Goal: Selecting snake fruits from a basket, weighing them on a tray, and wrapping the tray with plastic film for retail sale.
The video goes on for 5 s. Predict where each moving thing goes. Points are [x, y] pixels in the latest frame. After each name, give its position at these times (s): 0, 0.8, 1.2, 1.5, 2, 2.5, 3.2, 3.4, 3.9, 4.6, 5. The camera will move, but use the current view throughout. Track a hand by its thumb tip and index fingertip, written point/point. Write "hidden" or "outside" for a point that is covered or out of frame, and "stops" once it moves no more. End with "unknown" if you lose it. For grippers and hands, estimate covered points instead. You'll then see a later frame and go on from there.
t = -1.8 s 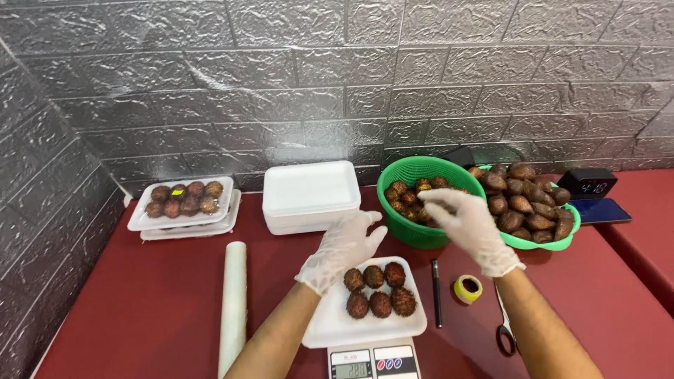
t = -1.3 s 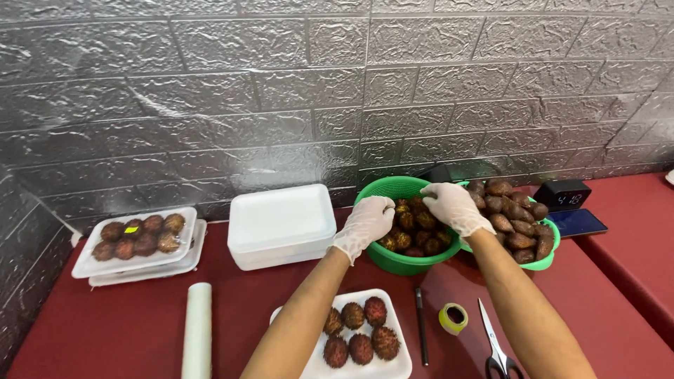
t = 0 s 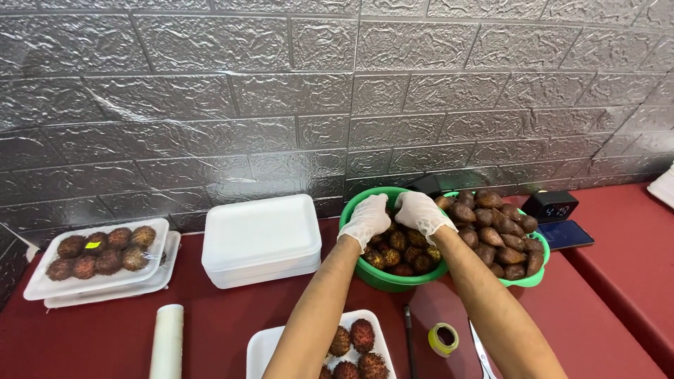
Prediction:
dark red spiky fruit: hidden [388, 217] [393, 222] [398, 224] [366, 267] [316, 322] [299, 340] [292, 341] [293, 344] [292, 350] [290, 352]
left hand: [386, 214]/[387, 202] [368, 223]/[369, 218] [375, 240]/[378, 228] [368, 234]/[374, 220] [361, 289]/[365, 250] [302, 327]/[308, 305] [287, 348]/[286, 331] [283, 340]/[284, 333] [286, 341]/[281, 329] [287, 369]/[285, 338] [286, 368]/[280, 337]
right hand: [396, 218]/[395, 206] [388, 209]/[382, 204] [396, 213]/[386, 210] [409, 216]/[396, 213] [375, 252]/[366, 255] [331, 344]/[319, 305] [305, 337]/[296, 334] [302, 346]/[288, 318] [301, 372]/[290, 328] [298, 376]/[296, 341] [302, 369]/[300, 340]

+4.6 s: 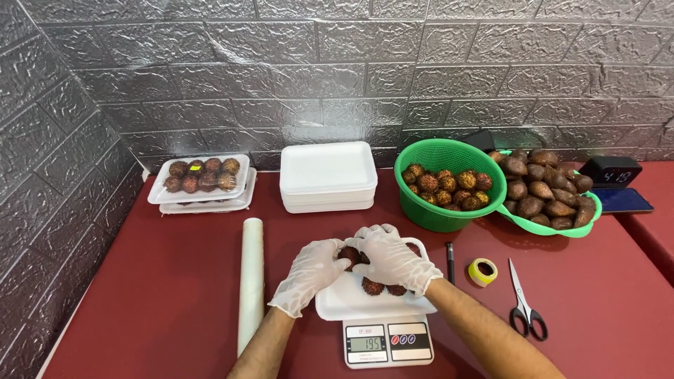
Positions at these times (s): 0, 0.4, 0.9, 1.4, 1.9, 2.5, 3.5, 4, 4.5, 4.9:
orange-brown spiky fruit: hidden hidden hidden hidden [428, 179] [412, 195] [347, 283] [348, 287] [346, 291] [346, 292]
left hand: [347, 265]/[344, 246] [346, 263]/[340, 244] [372, 233]/[363, 223] [416, 180]/[421, 179] [422, 178]/[427, 169] [412, 188]/[405, 183] [341, 299]/[339, 279] [344, 298]/[341, 283] [343, 289]/[338, 272] [338, 282]/[335, 271]
right hand: [355, 272]/[354, 249] [361, 261]/[358, 243] [404, 228]/[396, 217] [440, 187]/[435, 173] [436, 183]/[435, 169] [421, 202]/[412, 178] [355, 297]/[346, 272] [357, 297]/[348, 276] [370, 285]/[362, 268] [371, 281]/[363, 263]

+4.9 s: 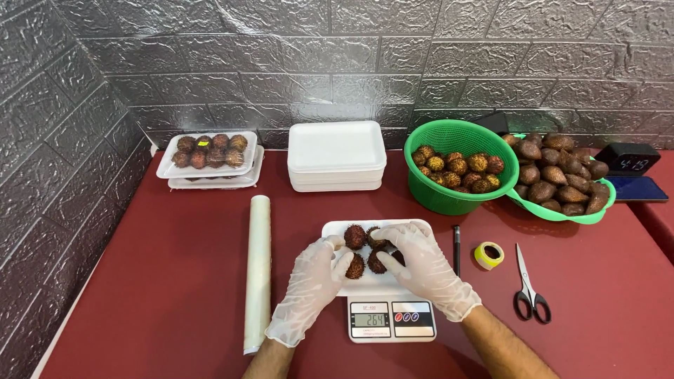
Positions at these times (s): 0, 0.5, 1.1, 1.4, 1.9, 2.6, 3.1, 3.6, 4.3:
reddish-brown spiky fruit: hidden hidden hidden hidden hidden [455, 148] [458, 141] [447, 139] [351, 222]
left hand: [348, 256]/[344, 245] [352, 248]/[348, 238] [406, 174]/[405, 177] [437, 153]/[440, 155] [445, 162]/[445, 162] [440, 155]/[447, 147] [448, 150]/[450, 137] [440, 132]/[436, 131] [347, 231]/[345, 213]
right hand: [380, 255]/[373, 238] [386, 252]/[377, 236] [485, 159]/[486, 143] [471, 162]/[466, 147] [453, 151]/[450, 147] [457, 151]/[454, 138] [465, 133]/[459, 131] [465, 126]/[453, 136] [353, 236]/[353, 213]

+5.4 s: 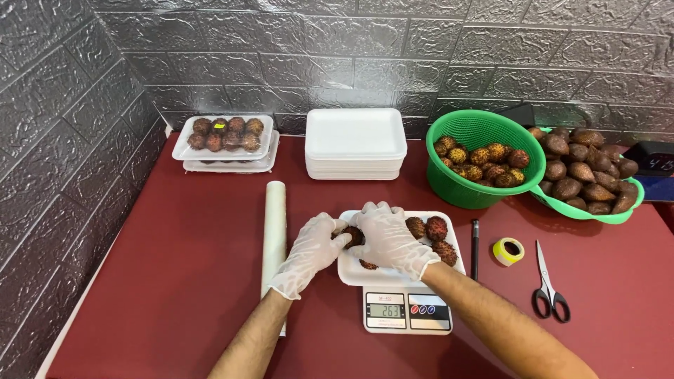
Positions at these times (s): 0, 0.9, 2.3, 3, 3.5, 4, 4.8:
left hand: [347, 240]/[347, 228] [347, 218]/[345, 211] [350, 244]/[354, 229] [346, 249]/[353, 224] [349, 248]/[349, 228] [355, 239]/[355, 222] [380, 231]/[378, 214]
right hand: [353, 257]/[355, 228] [382, 217]/[380, 199] [441, 235]/[433, 218] [458, 247]/[449, 229] [447, 270]/[440, 241] [438, 236]/[430, 215] [404, 229]/[401, 213]

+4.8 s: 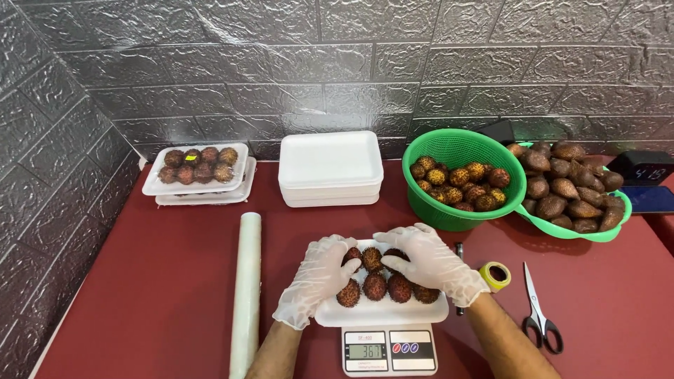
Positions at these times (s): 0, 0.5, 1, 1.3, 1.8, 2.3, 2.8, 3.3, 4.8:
left hand: [358, 263]/[357, 243] [358, 261]/[354, 241] [346, 306]/[340, 291] [347, 298]/[346, 284] [348, 308]/[350, 275] [348, 304]/[350, 275] [347, 304]/[352, 271] [347, 301]/[352, 268] [327, 284]/[331, 257]
right hand: [381, 261]/[379, 242] [373, 266]/[380, 255] [377, 301]/[374, 274] [373, 297]/[373, 274] [403, 302]/[394, 275] [401, 298]/[397, 273] [402, 303]/[389, 256] [402, 302]/[386, 250] [367, 296]/[364, 240]

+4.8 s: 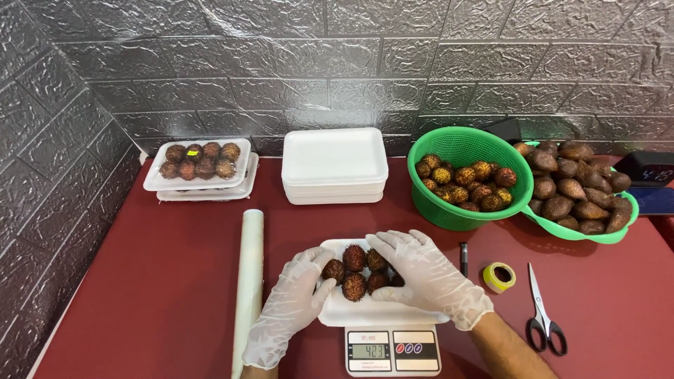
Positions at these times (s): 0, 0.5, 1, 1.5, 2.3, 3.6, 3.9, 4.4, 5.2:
left hand: [330, 284]/[335, 256] [328, 280]/[335, 265] [336, 275]/[342, 253] [358, 292]/[358, 264] [378, 297]/[380, 269] [354, 284]/[360, 262] [356, 284]/[361, 262] [361, 284]/[362, 259] [406, 298]/[406, 268]
right hand: [371, 297]/[368, 240] [348, 297]/[348, 246] [372, 285]/[363, 230] [380, 297]/[368, 246] [404, 299]/[391, 244] [438, 283]/[419, 243] [433, 279]/[420, 246] [428, 304]/[411, 245] [428, 303]/[414, 241]

